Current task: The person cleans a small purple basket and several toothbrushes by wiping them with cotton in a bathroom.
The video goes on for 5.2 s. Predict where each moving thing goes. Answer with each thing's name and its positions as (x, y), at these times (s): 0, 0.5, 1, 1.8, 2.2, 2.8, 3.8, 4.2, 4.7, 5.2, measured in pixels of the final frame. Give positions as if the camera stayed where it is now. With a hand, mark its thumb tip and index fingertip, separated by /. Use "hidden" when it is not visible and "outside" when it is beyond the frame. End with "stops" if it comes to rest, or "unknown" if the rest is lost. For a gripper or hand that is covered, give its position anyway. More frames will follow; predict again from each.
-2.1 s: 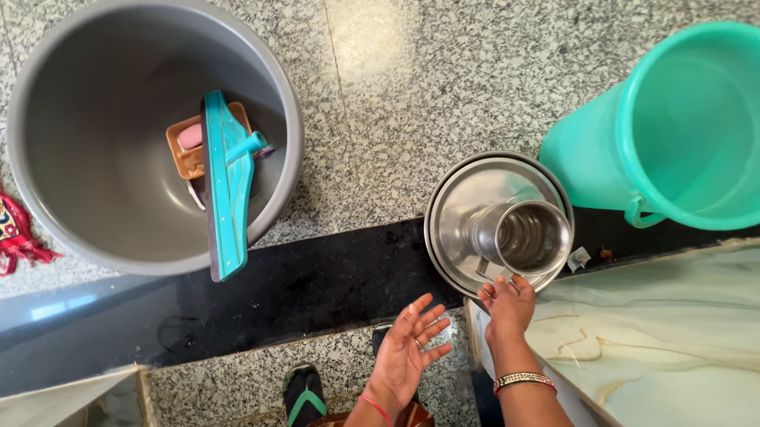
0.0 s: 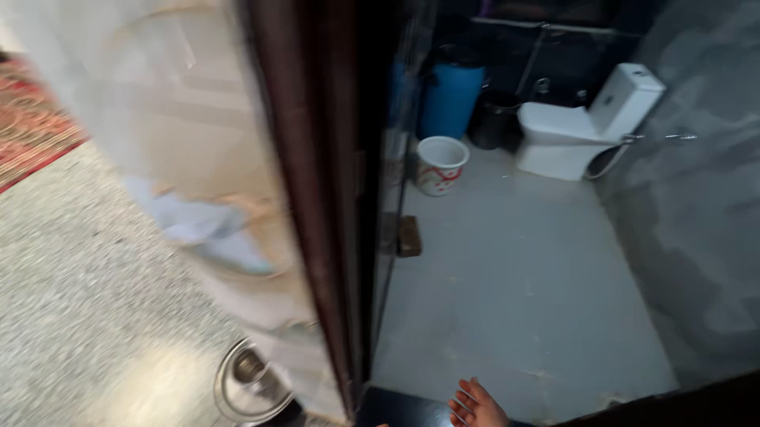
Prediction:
right hand: (472, 376)/(461, 385) (582, 345)/(566, 346) (610, 307)/(596, 310) (643, 259)/(636, 258) (691, 221)/(684, 219) (680, 190)/(676, 189) (681, 126)/(678, 124) outside outside outside

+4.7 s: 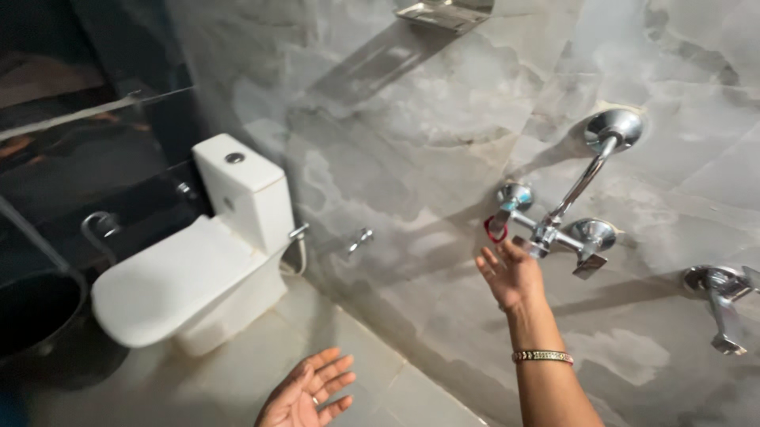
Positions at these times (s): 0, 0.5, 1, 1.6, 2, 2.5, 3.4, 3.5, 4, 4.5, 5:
red hair tie: (495, 229) (501, 230) (496, 202) (458, 294) outside hidden hidden hidden hidden hidden hidden
left hand: (302, 370)/(332, 355) (332, 302)/(358, 308) (348, 282)/(376, 291) (453, 311)/(464, 305) outside outside unknown
right hand: (507, 245)/(504, 239) (509, 243)/(507, 245) (503, 217)/(500, 221) (475, 320)/(478, 332) outside unknown

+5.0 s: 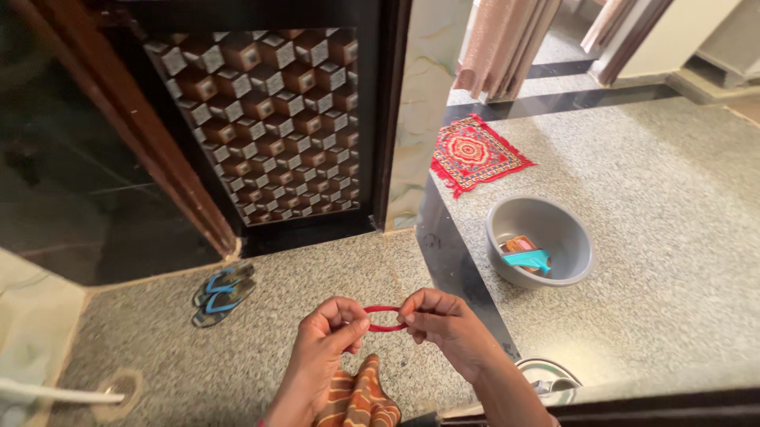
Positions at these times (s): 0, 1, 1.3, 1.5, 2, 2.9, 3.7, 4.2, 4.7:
red hair tie: (384, 318) (490, 176) (548, 165) (595, 147) (696, 162) outside outside outside hidden
left hand: (367, 321)/(363, 316) (468, 162)/(483, 171) (523, 152)/(536, 163) (562, 143)/(574, 151) (665, 146)/(673, 160) outside outside outside outside
right hand: (409, 315)/(407, 314) (502, 202)/(506, 200) (559, 186)/(563, 185) (606, 165)/(608, 165) (702, 184)/(705, 185) outside outside outside unknown

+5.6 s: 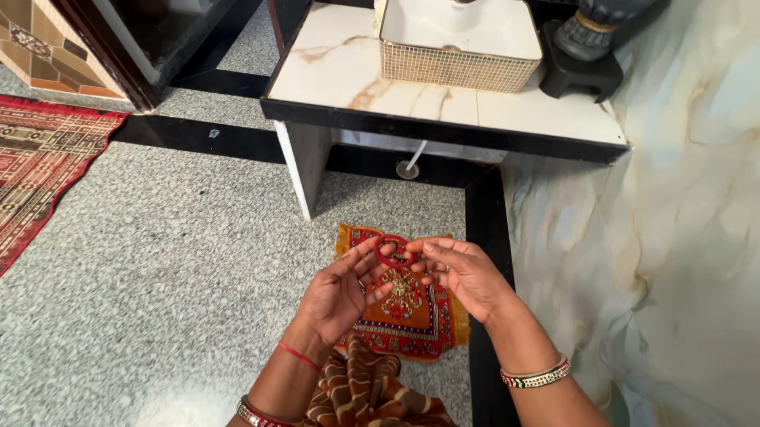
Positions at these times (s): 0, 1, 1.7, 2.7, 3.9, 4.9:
red hair tie: (395, 251) (357, 52) (341, 25) hidden hidden hidden
left hand: (354, 247)/(379, 239) (336, 85)/(350, 88) (391, 99)/(404, 108) (534, 377)/(541, 409) outside unknown
right hand: (428, 246)/(412, 249) (368, 63)/(365, 68) (429, 100)/(426, 107) outside unknown

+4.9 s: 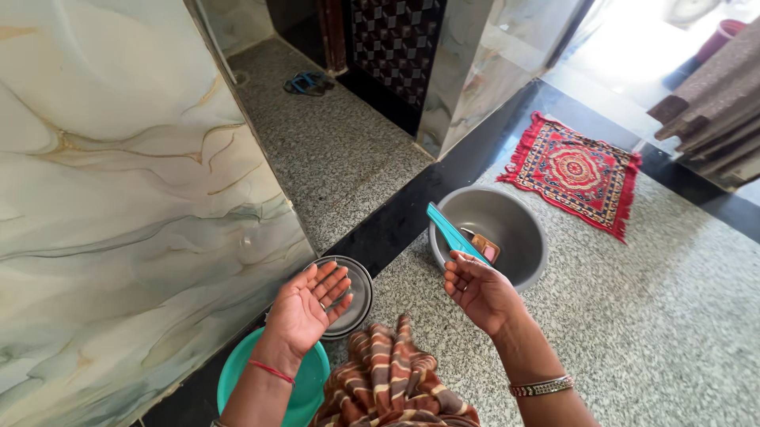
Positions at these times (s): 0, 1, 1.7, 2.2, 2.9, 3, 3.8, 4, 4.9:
left hand: (312, 266)/(332, 265) (334, 76)/(348, 81) (294, 25)/(305, 27) (244, 43)/(252, 42) (158, 49)/(161, 47) (145, 51)/(147, 48) (35, 29)/(31, 29) outside outside
right hand: (463, 258)/(455, 254) (472, 92)/(464, 94) outside outside outside outside outside outside outside

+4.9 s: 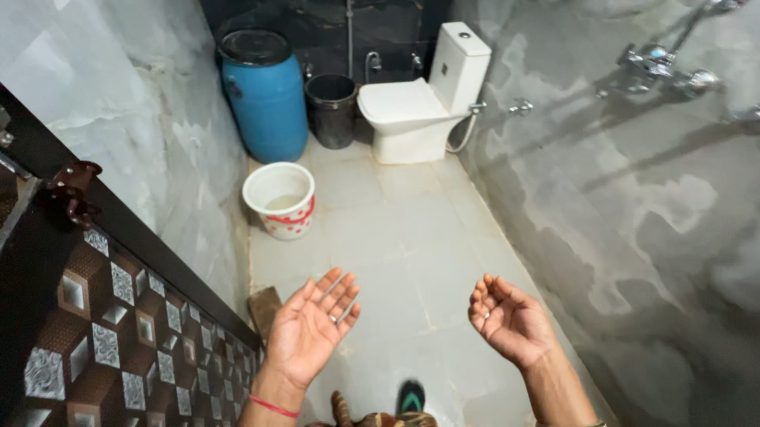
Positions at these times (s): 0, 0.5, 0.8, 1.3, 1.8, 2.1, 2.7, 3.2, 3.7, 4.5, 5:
left hand: (311, 283)/(338, 273) (313, 180)/(330, 174) (325, 154)/(341, 151) (312, 85)/(326, 86) (305, 44)/(320, 47) (302, 22)/(317, 24) (311, 4)/(323, 5) outside outside outside outside
right hand: (501, 280)/(490, 280) (459, 159)/(453, 159) (438, 130)/(433, 129) (417, 83)/(413, 82) (390, 55)/(387, 56) (382, 32)/(379, 32) outside outside outside outside outside

